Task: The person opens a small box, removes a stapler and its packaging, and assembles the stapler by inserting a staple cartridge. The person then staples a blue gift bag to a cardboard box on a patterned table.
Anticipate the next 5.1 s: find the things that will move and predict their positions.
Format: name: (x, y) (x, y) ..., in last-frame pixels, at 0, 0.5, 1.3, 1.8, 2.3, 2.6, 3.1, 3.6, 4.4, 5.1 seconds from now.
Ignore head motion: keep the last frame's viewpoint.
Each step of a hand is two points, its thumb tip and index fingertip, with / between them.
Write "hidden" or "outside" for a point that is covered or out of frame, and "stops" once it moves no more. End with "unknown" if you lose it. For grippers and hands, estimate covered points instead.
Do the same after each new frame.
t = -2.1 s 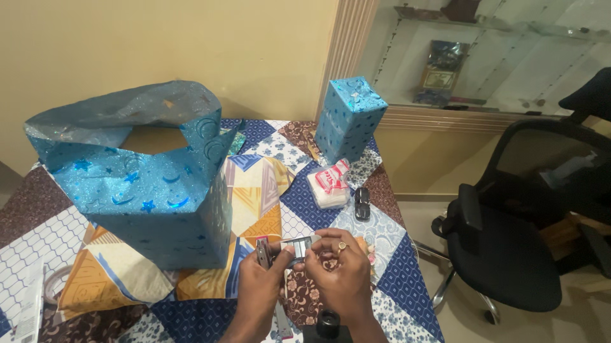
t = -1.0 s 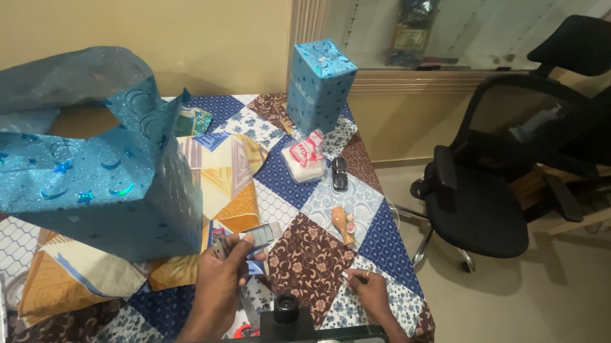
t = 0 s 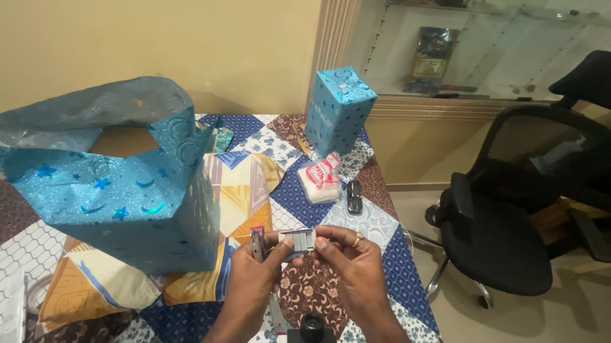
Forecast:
metal stapler with pink tips: (261, 253) (262, 253) (268, 253) (264, 253) (248, 251) (251, 252) (261, 261) (261, 256) (272, 250) (281, 261)
small blue and white staple box: (289, 246) (290, 246) (298, 257) (295, 255) (282, 243) (284, 242) (283, 248) (286, 245) (295, 250) (305, 264)
white inner tray of staples: (300, 240) (301, 241) (309, 251) (306, 251) (334, 239) (326, 240) (322, 245) (325, 243) (327, 253) (328, 268)
left hand: (289, 242)/(291, 245) (291, 242)/(292, 243) (300, 252)/(300, 256) (296, 253)/(298, 250) (285, 250)/(281, 237) (292, 253)/(286, 237) (298, 263)/(294, 225) (298, 261)/(299, 228) (301, 261)/(307, 238) (315, 275)/(316, 253)
right hand: (320, 243)/(317, 230) (314, 244)/(309, 228) (320, 266)/(317, 243) (315, 256)/(312, 240) (348, 243)/(344, 229) (336, 249)/(335, 231) (332, 251)/(333, 235) (335, 251)/(337, 238) (338, 256)/(333, 245) (324, 273)/(317, 256)

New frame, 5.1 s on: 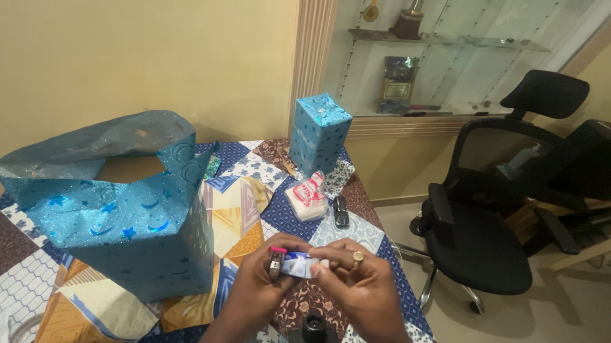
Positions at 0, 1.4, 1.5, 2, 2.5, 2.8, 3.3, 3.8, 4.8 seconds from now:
metal stapler with pink tips: (276, 265) (289, 281) (293, 283) (301, 274) (279, 275) (259, 319) (250, 332) (266, 307) (320, 260)
small blue and white staple box: (298, 265) (308, 271) (311, 272) (315, 264) (293, 264) (302, 295) (318, 256) stops
left hand: (308, 276)/(308, 255) (313, 282)/(316, 249) (309, 290)/(315, 250) (319, 276)/(320, 244) (296, 277)/(295, 249) (276, 326)/(268, 298) (262, 313)/(269, 312) (277, 286)/(283, 288) (353, 264)/(348, 242)
right hand: (316, 271)/(308, 257) (330, 264)/(319, 252) (330, 265)/(320, 251) (326, 260)/(319, 243) (298, 274)/(294, 250) (313, 299)/(311, 282) (339, 289)/(341, 278) (344, 310)/(344, 301) (357, 257)/(349, 248)

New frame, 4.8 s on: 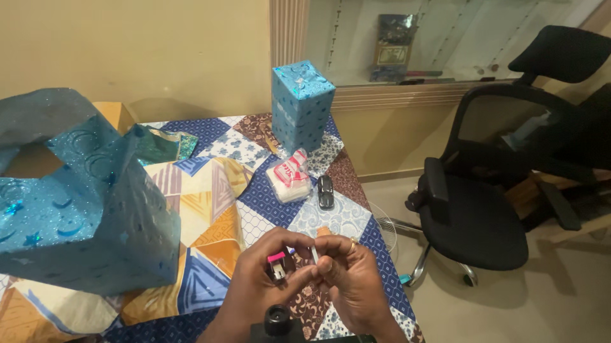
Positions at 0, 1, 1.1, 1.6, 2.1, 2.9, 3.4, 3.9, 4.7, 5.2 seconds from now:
metal stapler with pink tips: (278, 268) (266, 262) (267, 265) (253, 264) (241, 270) (255, 264) (251, 253) (243, 231) (219, 228) (207, 213)
silver staple strip: (314, 254) (305, 254) (305, 256) (287, 244) (268, 243) (297, 235) hidden hidden (286, 278) (296, 277)
short silver staple strip: (316, 254) (310, 252) (310, 254) (318, 247) (313, 265) (304, 307) stops
left hand: (316, 271)/(311, 246) (306, 272)/(301, 248) (306, 272)/(301, 249) (289, 262)/(283, 240) (269, 255)/(266, 237) (275, 248)/(271, 213) (231, 203)/(249, 184) (232, 196)/(261, 187) (208, 186)/(243, 187) (169, 151)/(205, 159)
right hand: (325, 260)/(318, 247) (314, 264)/(313, 249) (314, 265)/(313, 248) (317, 255)/(318, 246) (312, 285)/(317, 279) (301, 240)/(297, 224) (282, 298)/(273, 282) (251, 295)/(247, 271) (284, 287)/(284, 269) (297, 287)/(293, 270)

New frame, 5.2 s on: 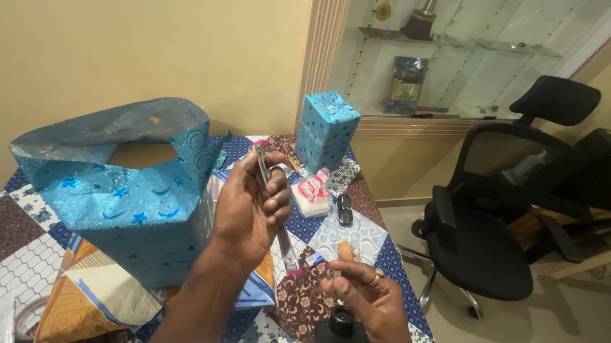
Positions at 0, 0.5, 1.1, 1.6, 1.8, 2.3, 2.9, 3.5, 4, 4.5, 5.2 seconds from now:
metal stapler with pink tips: (276, 208) (274, 202) (278, 207) (285, 217) (298, 224) (308, 231) (314, 229) (312, 232) (309, 239) (309, 240) (285, 224)
silver staple strip: (337, 275) (341, 280) (343, 282) (345, 279) (347, 261) (318, 229) hidden hidden hidden hidden hidden
left hand: (250, 154)/(279, 162) (257, 158)/(279, 162) (268, 174)/(290, 178) (273, 182)/(293, 185) (302, 210)/(310, 209) (313, 239)/(318, 220) (320, 238)/(326, 215) (319, 229)/(327, 210) (312, 232)/(319, 214) (310, 223)/(318, 210) (232, 200)/(244, 188)
right hand: (339, 283)/(333, 269) (342, 288)/(338, 273) (344, 290)/(340, 275) (348, 284)/(341, 269) (358, 264)/(347, 256) (322, 236)/(319, 225) (321, 231)/(322, 225) (325, 220)/(326, 222) (318, 224)/(320, 224) (328, 220)/(332, 227) (351, 248)/(321, 247)

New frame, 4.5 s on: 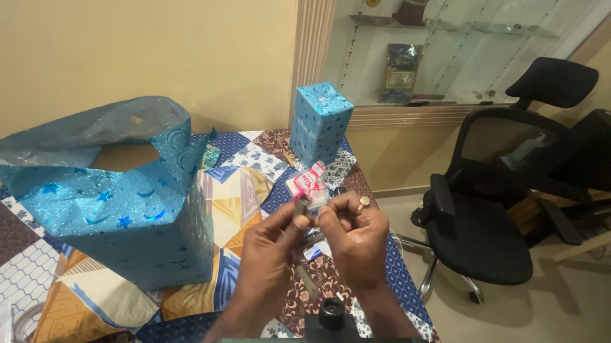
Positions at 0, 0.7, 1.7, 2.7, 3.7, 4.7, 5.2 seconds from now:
metal stapler with pink tips: (302, 233) (277, 218) (335, 249) (316, 239) (317, 238) (311, 231) (297, 235)
left hand: (302, 216)/(310, 203) (220, 196)/(232, 183) (328, 293)/(321, 251) (316, 257)/(320, 248) (312, 249)/(316, 231) (307, 244)/(320, 235) (307, 243)/(312, 237)
right hand: (321, 213)/(325, 220) (346, 241)/(315, 240) (343, 232)/(349, 222) (326, 232)/(309, 230) (324, 252)/(310, 226) (324, 227)/(318, 220) (305, 247)/(304, 228)

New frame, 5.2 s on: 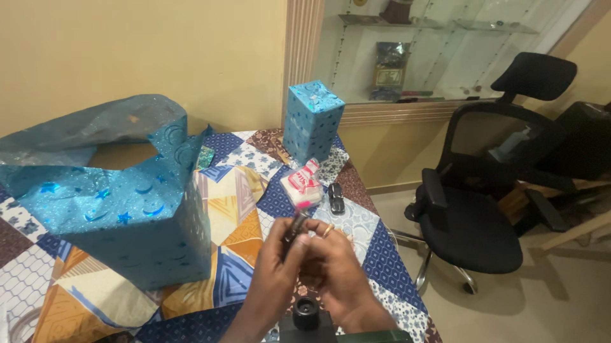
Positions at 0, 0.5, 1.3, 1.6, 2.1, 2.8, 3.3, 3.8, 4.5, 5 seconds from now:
metal stapler with pink tips: (295, 231) (280, 245) (280, 240) (291, 231) (299, 222) (296, 227) (291, 225) (285, 217) (284, 208) (284, 206)
silver staple strip: hidden hidden (342, 260) (339, 244) hidden hidden hidden hidden hidden hidden
left hand: (305, 237)/(310, 232) (285, 239)/(290, 231) (285, 230)/(286, 218) (293, 221)/(296, 207) (300, 214)/(304, 202) (298, 214)/(303, 208) (301, 209)/(303, 212) (292, 198)/(292, 206) (298, 198)/(301, 200) (291, 203)/(295, 188)
right hand: (303, 241)/(302, 224) (320, 248)/(307, 232) (342, 270)/(325, 257) (339, 249)/(326, 234) (318, 210)/(303, 201) (313, 206)/(303, 201) (313, 207)/(305, 202) (300, 200)/(300, 191) (304, 203)/(304, 199) (294, 198)/(289, 184)

